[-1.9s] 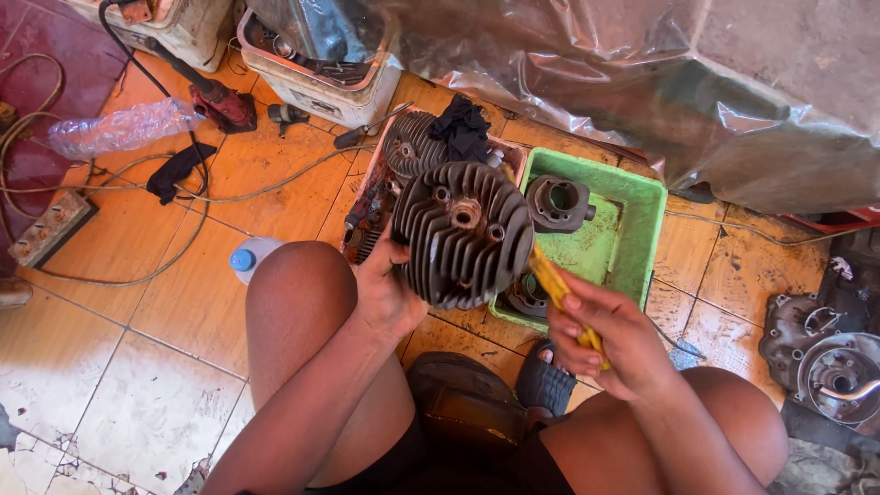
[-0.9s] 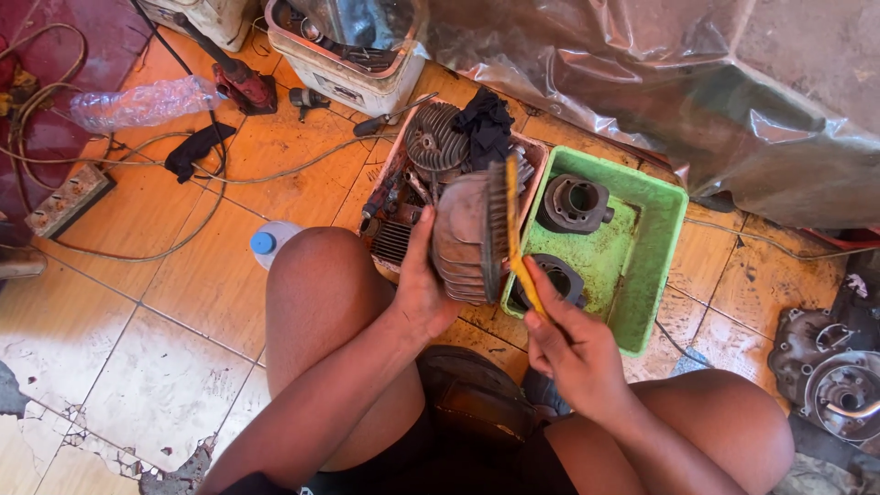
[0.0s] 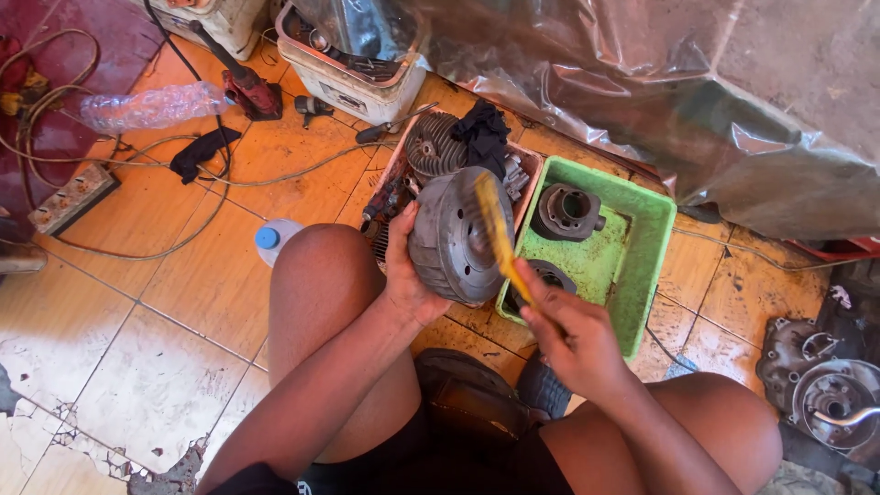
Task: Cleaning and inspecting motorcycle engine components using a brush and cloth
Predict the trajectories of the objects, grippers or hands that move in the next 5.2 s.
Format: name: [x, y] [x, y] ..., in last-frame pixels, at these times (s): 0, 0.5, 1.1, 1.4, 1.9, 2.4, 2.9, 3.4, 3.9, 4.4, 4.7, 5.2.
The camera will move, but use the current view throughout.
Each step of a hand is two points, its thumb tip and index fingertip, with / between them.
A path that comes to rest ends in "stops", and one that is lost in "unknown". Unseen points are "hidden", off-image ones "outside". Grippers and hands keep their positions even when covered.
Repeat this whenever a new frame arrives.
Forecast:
round finned metal cylinder head: [462, 235] [440, 228] [468, 245] [481, 257] [486, 260] [494, 267] [519, 279] [518, 286] [513, 285] [507, 285] [509, 293] [489, 291]
yellow-handled wire brush: [507, 261] [505, 270] [519, 277] [542, 263] [545, 276] [580, 247] [600, 255] [572, 258] [557, 255] [580, 240] [565, 231] [531, 222]
left hand: [416, 199]/[460, 201] [388, 207]/[440, 185] [458, 236]/[460, 189] [474, 245]/[476, 195] [475, 237]/[482, 205] [481, 232]/[504, 214] [510, 312]/[513, 219] [524, 336]/[502, 225] [519, 328]/[497, 221] [513, 329]/[481, 216] [513, 345]/[482, 217] [487, 325]/[482, 223]
right hand: [527, 315]/[518, 274] [541, 325]/[530, 277] [577, 331]/[566, 286] [609, 332]/[595, 291] [629, 345]/[605, 302] [646, 332]/[634, 281] [658, 290]/[643, 256] [676, 264]/[643, 247] [646, 255]/[614, 246] [665, 230]/[627, 221] [661, 224]/[621, 208] [626, 231]/[594, 212]

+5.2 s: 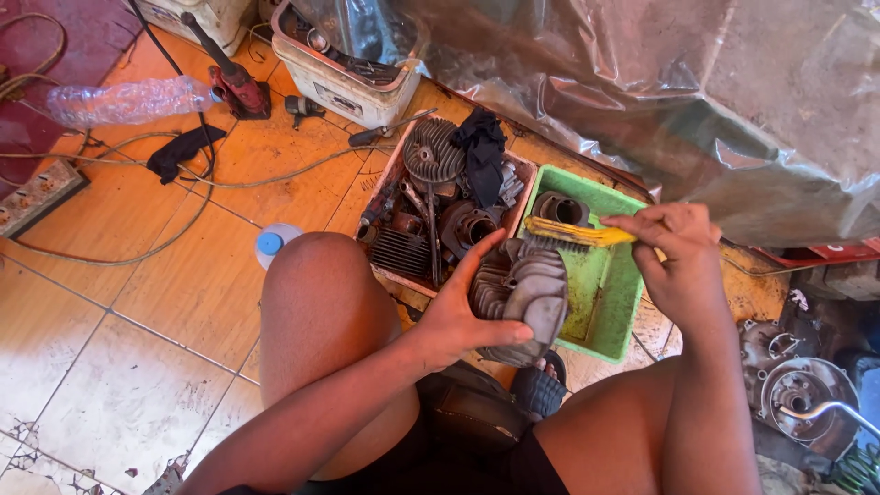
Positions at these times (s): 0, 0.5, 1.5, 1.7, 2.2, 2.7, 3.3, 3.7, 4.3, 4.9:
round finned metal cylinder head: [520, 300] [429, 216] [426, 218] [428, 218] [473, 238] [481, 267] [461, 258] [459, 285] [503, 295] [515, 281]
yellow-handled wire brush: [594, 237] [535, 254] [504, 249] [498, 232] hidden hidden [514, 250] hidden hidden hidden
black cleaning cloth: [480, 151] [480, 151] [480, 151] [480, 151] [480, 151] [486, 130] [494, 151] [623, 206] [589, 279] [589, 323]
left hand: [524, 334]/[507, 232] [370, 214]/[441, 175] [364, 197]/[418, 181] [374, 197]/[419, 180] [415, 199]/[474, 198] [438, 231]/[491, 225] [417, 221]/[481, 214] [422, 231]/[472, 241] [481, 244]/[523, 257] [474, 247]/[527, 251]
right hand: [640, 240]/[610, 222] [548, 294]/[538, 275] [510, 262]/[512, 256] [512, 259]/[515, 253] [505, 187]/[504, 180] [472, 150]/[513, 153] [519, 166]/[519, 162] [698, 206]/[668, 164] [561, 289]/[548, 261] [608, 294]/[574, 274]

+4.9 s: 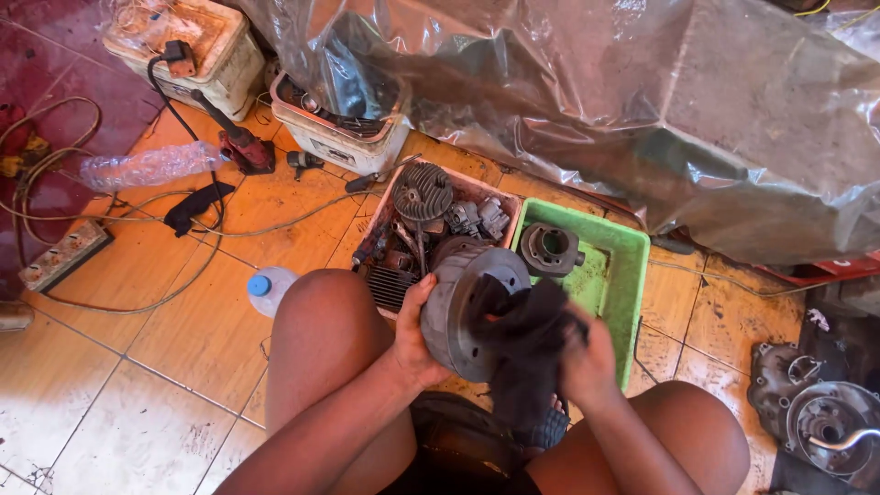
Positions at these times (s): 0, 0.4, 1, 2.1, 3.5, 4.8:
round finned metal cylinder head: [472, 311] [479, 307] [463, 286] [438, 289] [458, 304] [433, 290]
black cleaning cloth: [524, 346] [545, 316] [517, 332] [591, 291] [498, 327] [472, 315]
left hand: [431, 280]/[481, 282] [435, 276]/[481, 273] [422, 247]/[466, 245] [378, 255]/[435, 241] [414, 263]/[460, 266] [410, 265]/[458, 263]
right hand: [563, 319]/[536, 302] [513, 343]/[525, 308] [515, 322]/[532, 284] [616, 267]/[617, 263] [497, 326]/[481, 290] [470, 365]/[482, 349]

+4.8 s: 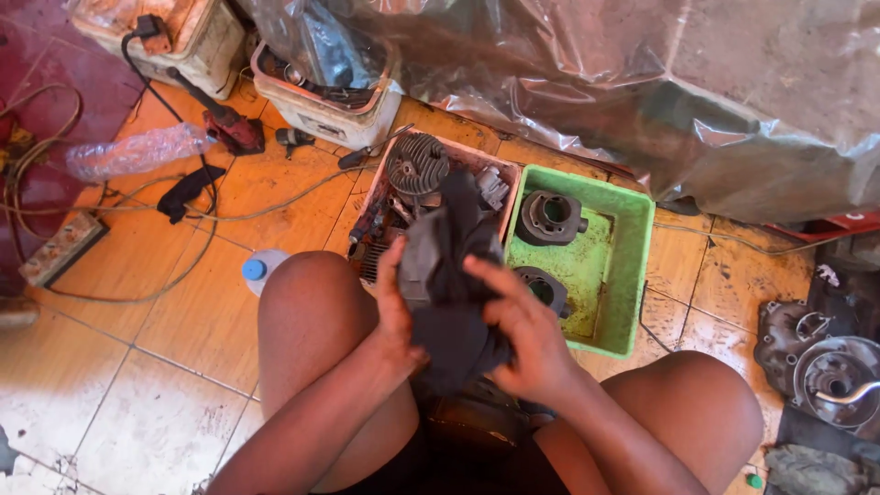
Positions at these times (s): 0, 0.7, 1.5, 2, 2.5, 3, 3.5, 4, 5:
round finned metal cylinder head: [429, 267] [447, 289] [457, 283] [439, 273] [471, 282] [452, 272] [431, 260] [509, 315] [555, 308]
black cleaning cloth: [457, 296] [477, 302] [485, 295] [477, 331] [581, 256] [450, 300] [557, 280] [545, 255] [479, 280]
left hand: [403, 242]/[454, 238] [434, 261]/[464, 257] [433, 242]/[471, 250] [423, 235]/[446, 217] [457, 256]/[445, 230] [422, 246]/[445, 234] [380, 221]/[426, 210] [497, 290]/[516, 243] [488, 300]/[493, 284]
right hand: [469, 342]/[480, 325] [490, 330]/[489, 299] [509, 320]/[501, 263] [554, 291]/[528, 237] [550, 330]/[555, 311] [478, 340]/[447, 320] [630, 254]/[562, 238] [545, 258]/[494, 255] [534, 258]/[512, 248]

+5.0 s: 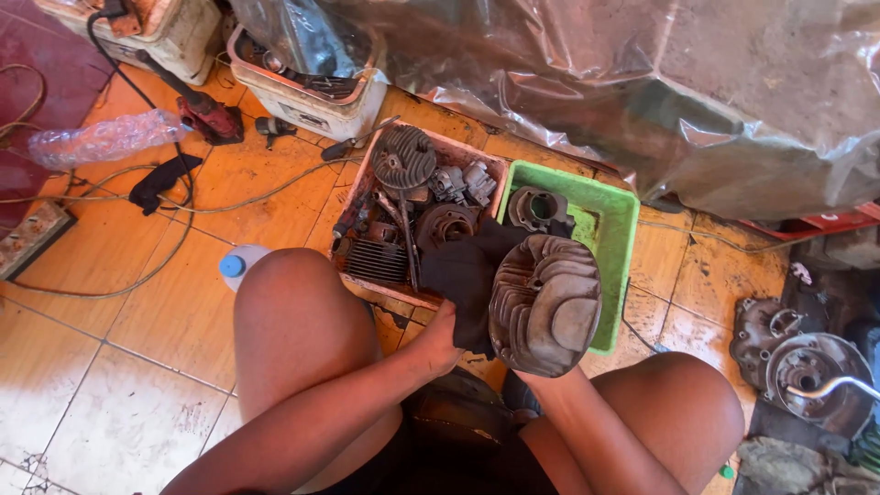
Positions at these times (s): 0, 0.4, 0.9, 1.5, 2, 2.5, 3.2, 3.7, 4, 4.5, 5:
round finned metal cylinder head: [545, 305] [529, 289] [511, 281] [559, 270] [552, 275] [531, 288] [531, 290] [509, 304] [514, 306] [502, 293] [491, 288]
black cleaning cloth: [467, 275] [462, 259] [444, 247] [458, 235] [504, 282] [487, 301] [488, 293] [490, 238] [461, 244] [449, 303] [441, 249]
left hand: [477, 295]/[482, 279] [470, 286]/[474, 274] [459, 250]/[465, 248] [460, 270]/[467, 240] [510, 314]/[495, 268] [501, 321]/[485, 284] [488, 301]/[485, 278] [478, 212]/[466, 227] [453, 216]/[461, 227] [459, 246]/[500, 250] [460, 249]/[492, 250]
right hand: [525, 256]/[503, 244] [528, 260]/[513, 246] [550, 294]/[544, 274] [590, 274]/[601, 277] [557, 278]/[580, 285] [524, 282]/[552, 288] [536, 300]/[558, 291] [522, 329]/[546, 304] [551, 323]/[559, 295] [567, 284]/[539, 263] [601, 285]/[542, 248]

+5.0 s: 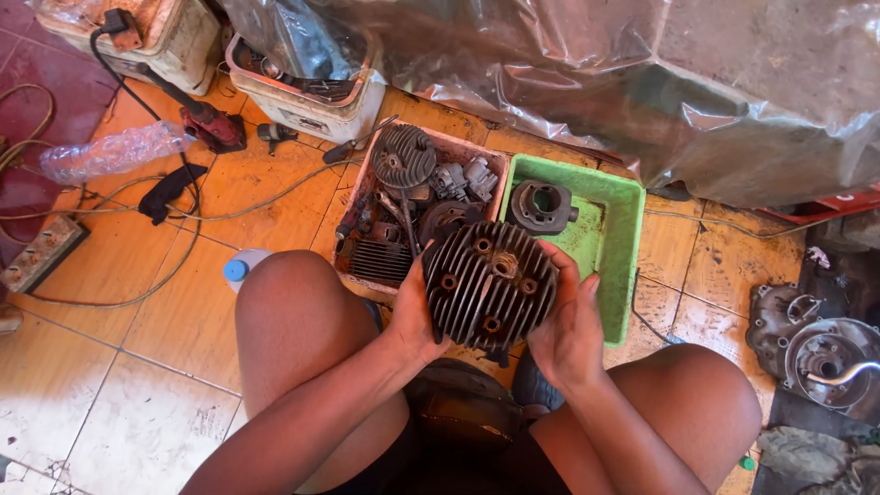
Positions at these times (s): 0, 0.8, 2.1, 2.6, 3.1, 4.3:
round finned metal cylinder head: [490, 285] [442, 265] [450, 275] [466, 276] [474, 286] [494, 294]
black cleaning cloth: [437, 247] [517, 259] [514, 288] [534, 294] [566, 286] [439, 325]
left hand: [456, 247]/[489, 247] [419, 237]/[450, 238] [421, 235]/[444, 241] [433, 233]/[454, 241] [433, 232]/[454, 242] [447, 255]/[461, 276]
right hand: [600, 278]/[540, 242] [510, 265]/[505, 245] [499, 337]/[493, 320] [482, 364]/[522, 285] [544, 293]/[560, 294] [557, 235]/[537, 236]

